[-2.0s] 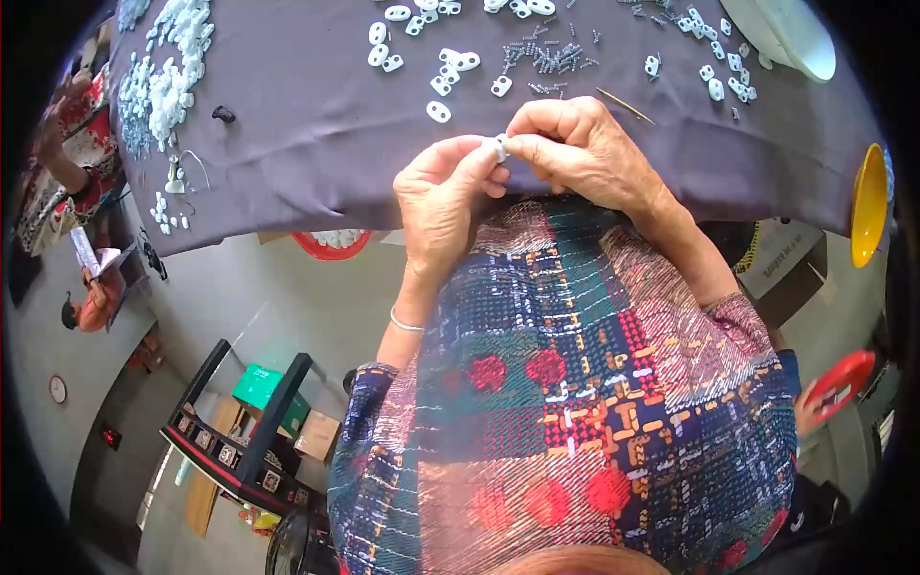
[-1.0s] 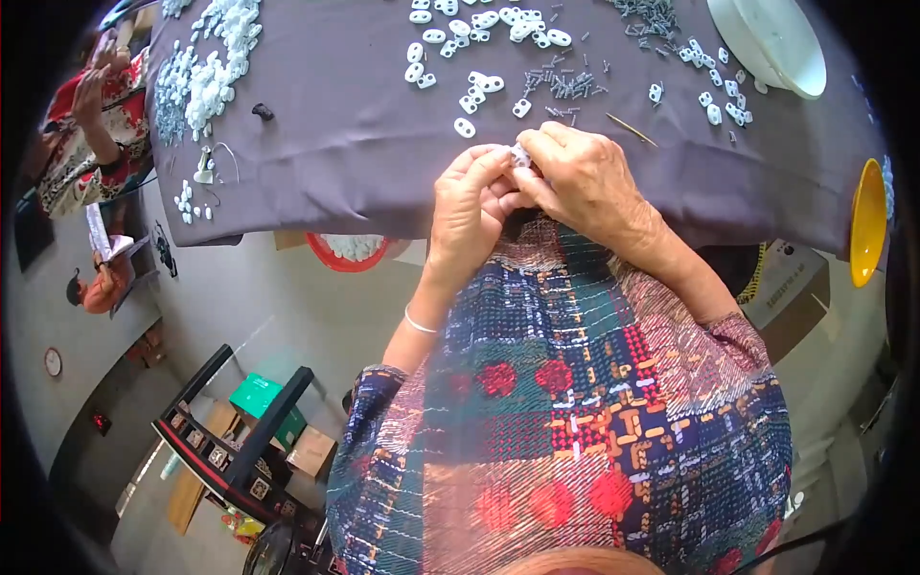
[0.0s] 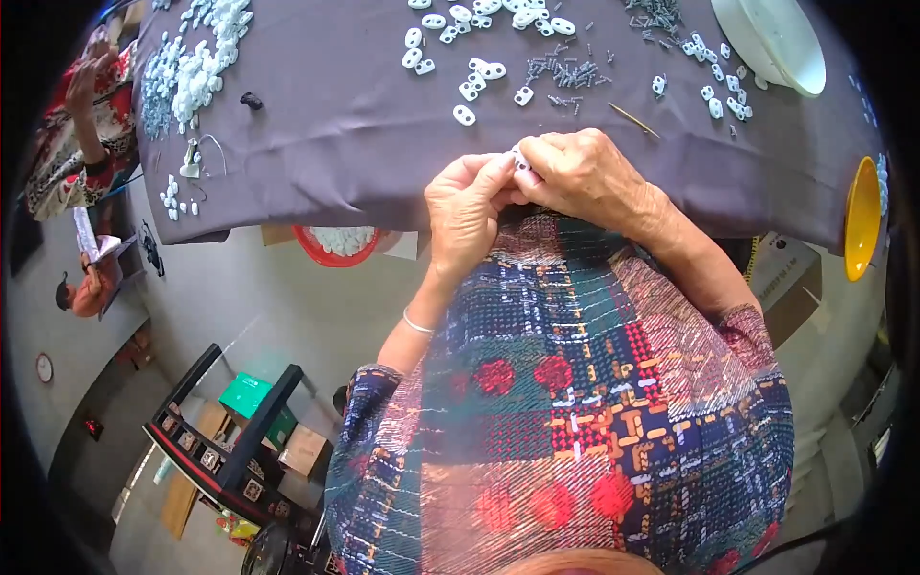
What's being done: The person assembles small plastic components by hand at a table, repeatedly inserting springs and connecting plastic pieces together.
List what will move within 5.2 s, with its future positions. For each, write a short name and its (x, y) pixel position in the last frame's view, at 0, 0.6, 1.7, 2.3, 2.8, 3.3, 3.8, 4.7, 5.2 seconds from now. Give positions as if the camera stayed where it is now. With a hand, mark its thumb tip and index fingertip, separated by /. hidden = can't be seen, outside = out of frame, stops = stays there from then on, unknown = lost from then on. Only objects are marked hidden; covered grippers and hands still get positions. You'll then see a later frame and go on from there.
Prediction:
white plastic connector assembly: (520, 160) (517, 170) (403, 115) (365, 98) stops
white oval two-hole plastic shell: (464, 114) (464, 114) (464, 114) (477, 110) (479, 101) (482, 91) (484, 83) (468, 88) (458, 91)
white rectangular two-hole plastic insert: (523, 96) (523, 96) (523, 96) (523, 96) (526, 91) (519, 98) (570, 105) (600, 120) (577, 122)
left hand: (498, 157)/(506, 158) (497, 158)/(503, 158) (396, 115)/(391, 110) (479, 122)/(466, 110) (502, 122)/(501, 110) (511, 121)/(505, 108) (476, 101)/(473, 84) (537, 105)/(527, 90) (514, 110)/(503, 102)
right hand: (521, 173)/(544, 166) (521, 178)/(533, 171) (547, 142)/(545, 116) (563, 124)/(559, 109) (531, 99)/(543, 86) (534, 100)/(524, 88) (576, 102)/(566, 99) (599, 121)/(592, 113) (580, 128)/(570, 120)

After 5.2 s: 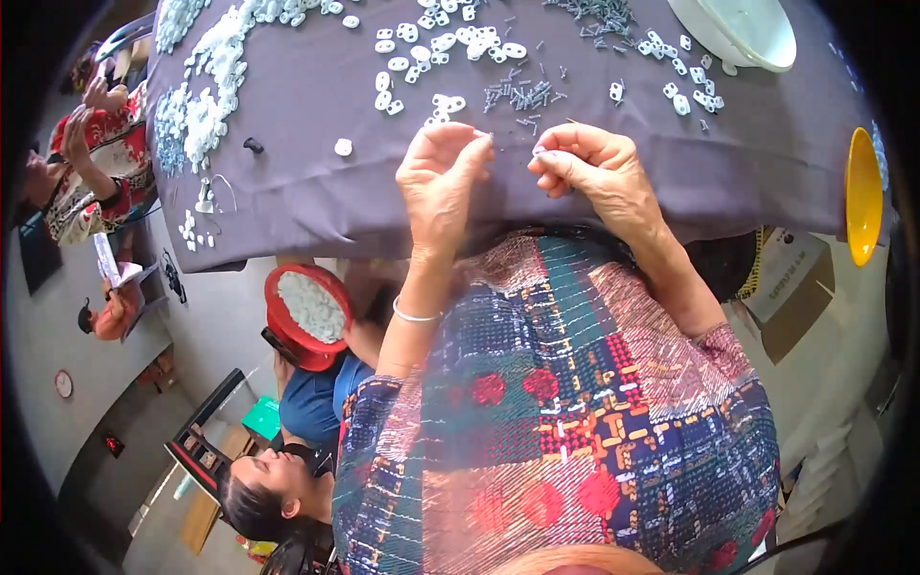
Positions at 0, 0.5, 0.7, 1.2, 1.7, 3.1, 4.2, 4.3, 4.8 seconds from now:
white rectangular two-hole plastic insert: (539, 151) (526, 147) (530, 145) (534, 146) (539, 147) (492, 140) (550, 134) (550, 134) (542, 135)
small grey metal spring: (489, 135) (489, 137) (503, 142) (489, 157) (492, 151) (488, 141) (483, 151) stops
left hand: (484, 144)/(473, 136) (475, 141)/(477, 131) (491, 144)/(486, 132) (476, 164)/(468, 153) (478, 155)/(475, 148) (484, 147)/(493, 148) (481, 160)/(470, 158) (477, 155)/(468, 154) (480, 162)/(474, 160)

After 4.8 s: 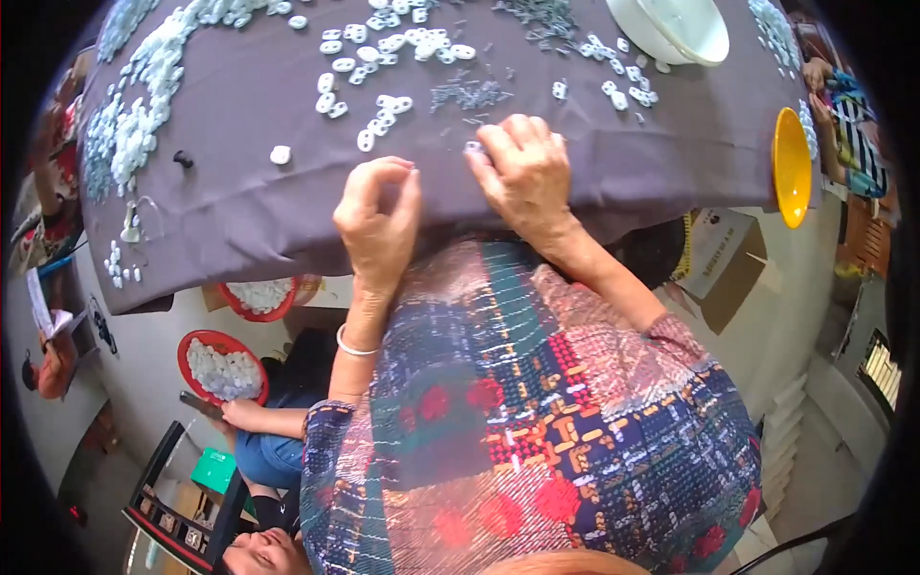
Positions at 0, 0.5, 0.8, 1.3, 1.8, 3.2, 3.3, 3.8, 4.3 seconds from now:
white rectangular two-hole plastic insert: (473, 147) (468, 150) (465, 152) (460, 156) (475, 160) (447, 173) (446, 178) (453, 169) (450, 168)
small grey metal spring: (414, 165) (410, 167) (408, 169) (404, 171) (406, 170) (434, 177) (435, 180) (444, 176) (445, 173)
left hand: (410, 177)/(405, 175) (408, 179)/(400, 179) (392, 182)/(383, 182) (401, 179)/(392, 179) (400, 178)/(389, 173) (437, 188)/(422, 172) (435, 189)/(420, 174) (424, 173)/(419, 155) (440, 177)/(444, 174)
right hand: (474, 155)/(485, 140) (471, 145)/(471, 140) (471, 150)/(459, 143) (472, 151)/(461, 148) (489, 158)/(483, 149) (457, 173)/(451, 171) (455, 177)/(450, 173) (462, 169)/(454, 171) (459, 165)/(452, 165)

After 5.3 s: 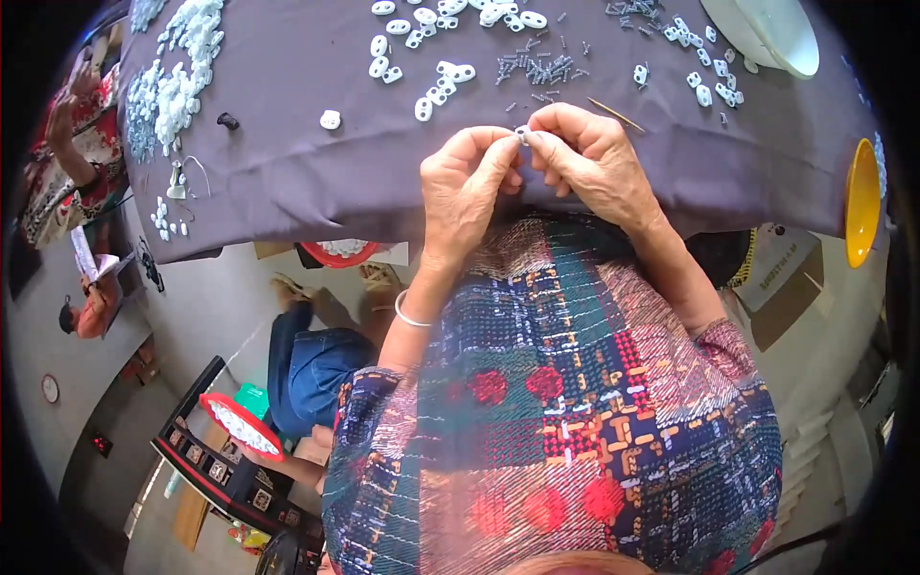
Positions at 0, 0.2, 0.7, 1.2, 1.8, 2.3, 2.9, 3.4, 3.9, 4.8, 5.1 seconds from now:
white oval two-hole plastic shell: (423, 109) (423, 109) (423, 109) (423, 109) (457, 129) (473, 144) (490, 148) stops
white rectangular two-hole plastic insert: (523, 134) (529, 131) (525, 137) (535, 124) (534, 124) (537, 121) (518, 134) (513, 138) (510, 142) (504, 150) (501, 149)
left hand: (510, 141)/(515, 137) (508, 137)/(515, 132) (517, 144)/(522, 141) (427, 124)/(401, 113) (455, 137)/(453, 123) (453, 141)/(466, 128) (469, 147)/(477, 135) (473, 152)/(479, 138) (474, 157)/(479, 140) (482, 156)/(487, 143) (481, 154)/(485, 142)

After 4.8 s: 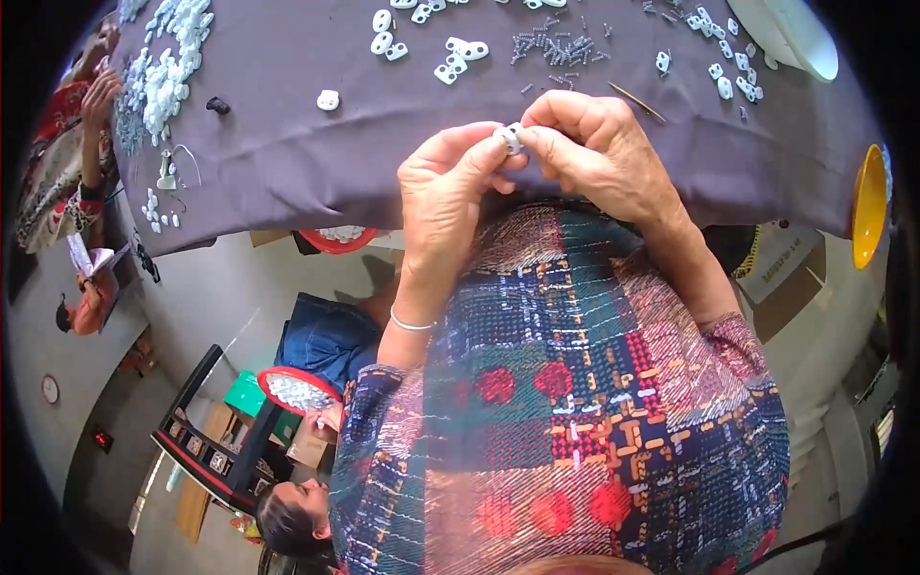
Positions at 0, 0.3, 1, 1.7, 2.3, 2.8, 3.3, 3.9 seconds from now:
white oval two-hole plastic shell: (507, 139) (504, 138) (497, 126) (517, 143) (510, 140) (488, 146) (360, 110) hidden
white rectangular two-hole plastic insert: (516, 134) (512, 132) (502, 125) (520, 147) (512, 143) (490, 147) (362, 110) hidden
white oval two-hole plastic shell: (476, 50) (476, 50) (476, 50) (476, 50) (476, 50) (476, 50) (476, 50) (449, 36)
left hand: (492, 140)/(497, 126) (491, 138)/(495, 125) (474, 124)/(480, 116) (496, 137)/(503, 133) (493, 136)/(501, 133) (463, 139)/(469, 133) (357, 108)/(352, 101) (438, 84)/(419, 72)
right hand: (523, 131)/(525, 135) (519, 130)/(521, 140) (512, 142)/(513, 107) (520, 147)/(536, 137) (519, 149)/(533, 144) (532, 142)/(531, 125) (507, 60)/(502, 50) (469, 40)/(470, 21)

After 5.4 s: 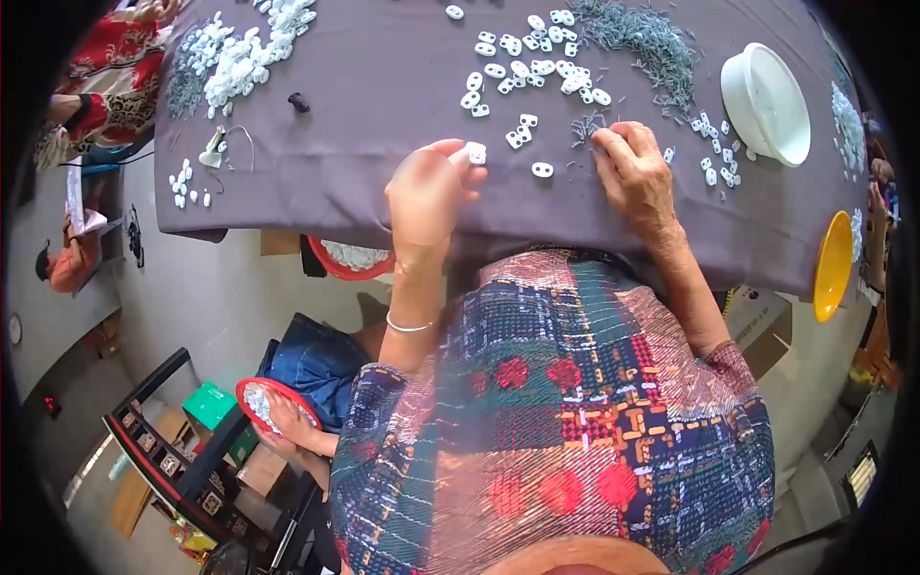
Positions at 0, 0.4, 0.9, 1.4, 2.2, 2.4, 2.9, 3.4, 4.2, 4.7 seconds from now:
white plastic connector assembly: (474, 152) (502, 163) (489, 165) (489, 165) (362, 139) (351, 138) stops
white rectangular two-hole plastic insert: (515, 139) (515, 139) (515, 139) (515, 139) (515, 139) (515, 139) (515, 139) (515, 139) (507, 152) (569, 169)
left hand: (460, 154)/(458, 146) (486, 163)/(484, 154) (468, 159)/(471, 145) (466, 169)/(469, 151) (374, 139)/(366, 122) (488, 180)/(483, 162) (525, 176)/(522, 163) (523, 184)/(518, 173) (491, 160)/(479, 151) (526, 169)/(526, 157)
right hand: (603, 156)/(600, 138) (613, 171)/(611, 156) (637, 185)/(638, 174) (624, 194)/(624, 184) (611, 182)/(612, 174) (606, 175)/(609, 171) (593, 188)/(592, 177) (591, 194)/(590, 182) (584, 194)/(578, 183) (557, 185)/(561, 170)

